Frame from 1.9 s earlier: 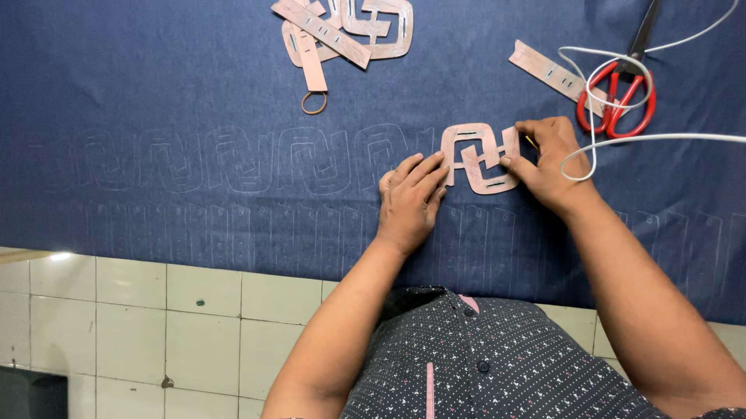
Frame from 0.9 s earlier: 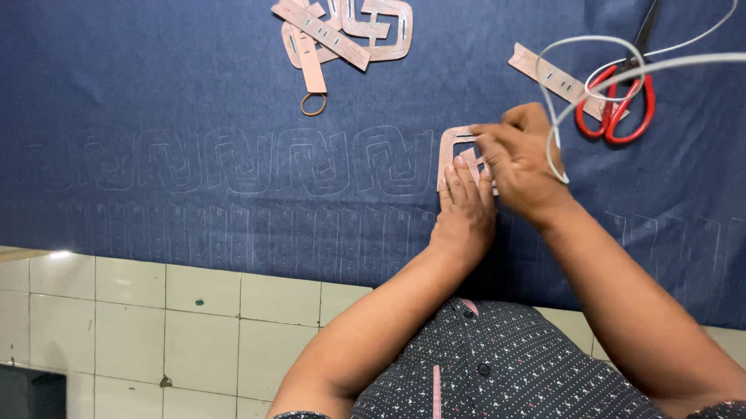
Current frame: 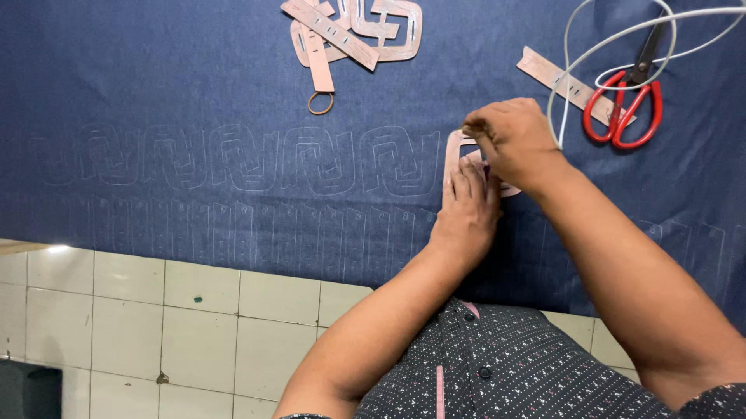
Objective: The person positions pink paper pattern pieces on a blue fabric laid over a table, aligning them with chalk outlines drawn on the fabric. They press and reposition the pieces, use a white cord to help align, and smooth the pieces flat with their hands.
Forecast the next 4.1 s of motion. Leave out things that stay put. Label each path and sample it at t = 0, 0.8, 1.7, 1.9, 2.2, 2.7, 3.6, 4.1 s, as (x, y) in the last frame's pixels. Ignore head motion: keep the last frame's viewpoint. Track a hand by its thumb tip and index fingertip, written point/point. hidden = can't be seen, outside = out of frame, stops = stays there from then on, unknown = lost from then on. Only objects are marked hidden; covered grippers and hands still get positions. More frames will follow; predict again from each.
thin marking pen: (469, 128) (521, 161) (500, 162) (505, 162) (505, 147) (469, 168) (457, 193) (483, 159)
left hand: (496, 209)/(488, 167) (466, 195)/(474, 164) (449, 184)/(452, 171) (451, 186)/(450, 176) (449, 186)/(449, 177) (445, 184)/(449, 175) (447, 183)/(448, 177) (454, 187)/(449, 178)
right hand: (467, 130)/(469, 125) (518, 165)/(516, 159) (498, 165)/(499, 160) (501, 163)/(502, 159) (497, 150)/(499, 147) (473, 169)/(469, 166) (461, 199)/(457, 192) (485, 165)/(480, 161)

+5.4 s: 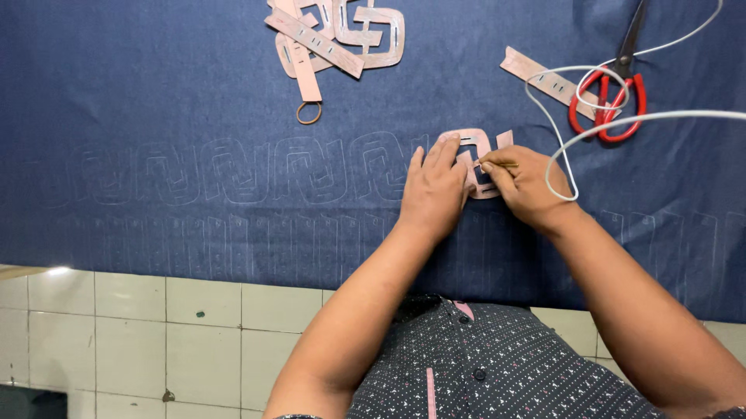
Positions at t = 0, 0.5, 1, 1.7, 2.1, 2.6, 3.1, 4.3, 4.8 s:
pink interlocking pattern template: (476, 163) (478, 164) (478, 164) (478, 164) (478, 165) (475, 161) (477, 164) (473, 166) (525, 170)
thin marking pen: (487, 164) (503, 179) (514, 145) (525, 130) (516, 188) (467, 178) (498, 189) hidden (558, 134)
left hand: (471, 186)/(465, 164) (469, 187)/(478, 156) (468, 185)/(480, 156) (470, 188)/(480, 157) (468, 190)/(469, 159) (447, 174)/(459, 159) (468, 189)/(460, 161) (465, 192)/(458, 156) (455, 184)/(438, 151)
right hand: (492, 168)/(488, 162) (502, 183)/(502, 181) (511, 149)/(510, 144) (521, 131)/(520, 127) (511, 194)/(516, 189) (468, 185)/(466, 178) (499, 192)/(498, 187) (480, 137)/(466, 123) (538, 151)/(554, 139)

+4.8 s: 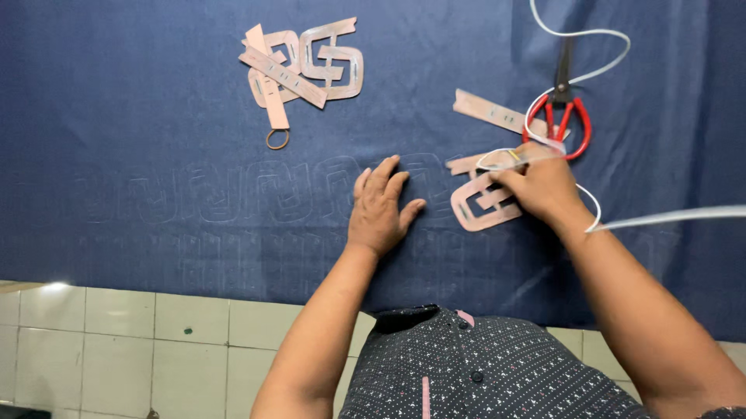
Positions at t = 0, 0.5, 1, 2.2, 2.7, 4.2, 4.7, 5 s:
pink interlocking pattern template: (487, 190) (509, 119) (504, 184) (501, 180) (502, 180) (492, 180) (503, 180) (502, 181)
thin marking pen: (515, 157) (559, 107) (553, 196) (551, 193) (552, 194) (487, 152) (543, 171) (546, 188)
red-handled scissors: (561, 100) (603, 24) stops
pink notched strip template: (508, 118) (561, 62) stops
left hand: (420, 204)/(403, 173) (420, 208)/(422, 185) (470, 217)/(464, 190) (468, 214)/(465, 189) (467, 213)/(464, 188) (511, 220)/(509, 191) (510, 222)/(509, 193) (503, 223)/(503, 196)
right hand: (497, 172)/(514, 161) (536, 114)/(554, 94) (536, 201)/(549, 182) (541, 200)/(543, 170) (541, 200)/(542, 172) (485, 154)/(483, 148) (541, 173)/(538, 168) (539, 188)/(537, 182)

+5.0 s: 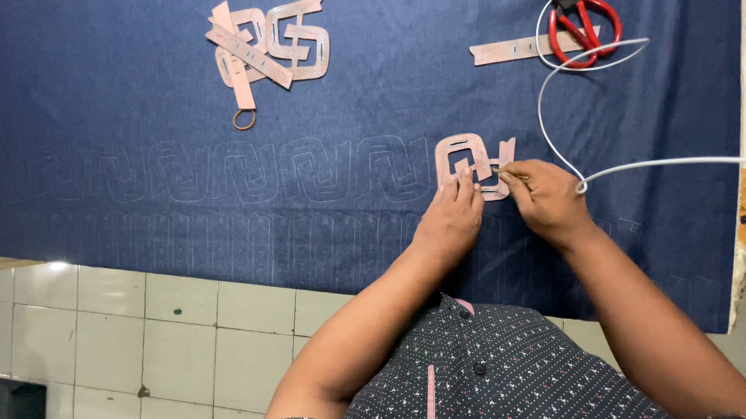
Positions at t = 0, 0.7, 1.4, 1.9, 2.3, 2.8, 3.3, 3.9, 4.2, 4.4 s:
thin marking pen: (513, 175) (498, 183) (482, 145) (462, 176) (464, 195) (469, 181) (466, 160) (481, 163) (489, 175) (484, 186)
left hand: (474, 210)/(475, 182) (459, 200)/(467, 189) (444, 185)/(447, 166) (441, 187)/(442, 182) (440, 184)/(442, 180) (446, 189)/(442, 181) (449, 189)/(442, 177) (450, 189)/(462, 168) (467, 195)/(461, 167) (465, 195)/(460, 169)
right hand: (506, 175)/(505, 169) (493, 185)/(494, 179) (481, 149)/(481, 144) (470, 179)/(467, 174) (470, 202)/(471, 196) (469, 188)/(468, 181) (464, 163)/(465, 156) (480, 163)/(480, 160) (489, 177)/(486, 171) (485, 190)/(483, 184)

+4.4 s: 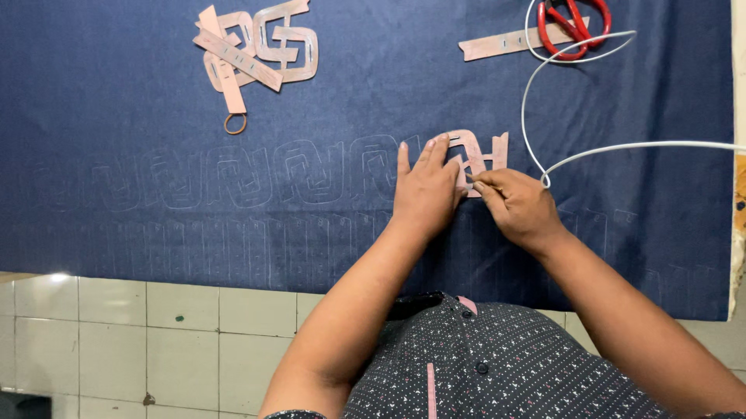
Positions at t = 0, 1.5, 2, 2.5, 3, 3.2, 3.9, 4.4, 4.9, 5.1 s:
pink interlocking pattern template: (473, 163) (472, 164) (471, 163) (473, 163) (473, 163) (472, 164) (466, 167) (471, 165) (491, 191) (526, 179)
thin marking pen: (479, 182) (518, 132) (498, 201) (467, 191) (492, 185) (494, 187) (460, 137) hidden hidden hidden
left hand: (460, 191)/(455, 165) (461, 186)/(470, 158) (460, 191)/(463, 161) (444, 180)/(449, 149) (458, 187)/(445, 168) (461, 187)/(447, 165) (459, 190)/(445, 171) (460, 189)/(446, 134) (487, 204)/(482, 206) (526, 224)/(518, 227)
right hand: (481, 186)/(478, 180) (519, 132)/(518, 128) (496, 205)/(499, 199) (468, 194)/(469, 188) (491, 188)/(492, 184) (496, 190)/(497, 184) (464, 139)/(461, 135) (506, 182)/(491, 182) (528, 215)/(519, 221) (563, 180)/(564, 173)

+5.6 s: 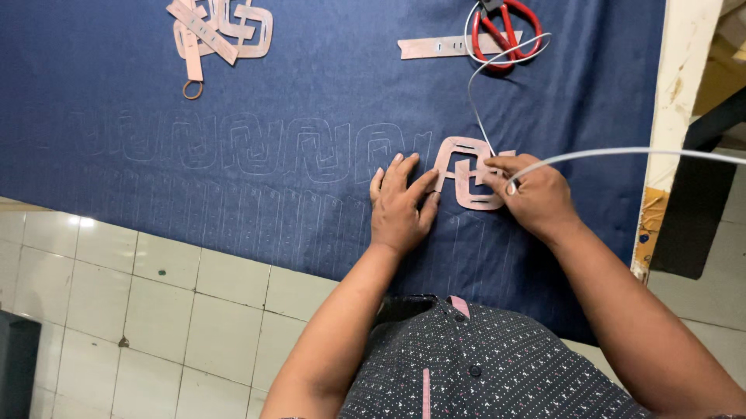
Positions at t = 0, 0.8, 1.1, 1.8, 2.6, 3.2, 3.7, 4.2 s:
right hand: (492, 177)/(496, 154) (512, 196)/(517, 168) (517, 188)/(523, 154) (514, 188)/(520, 151) (514, 174)/(520, 139) stops

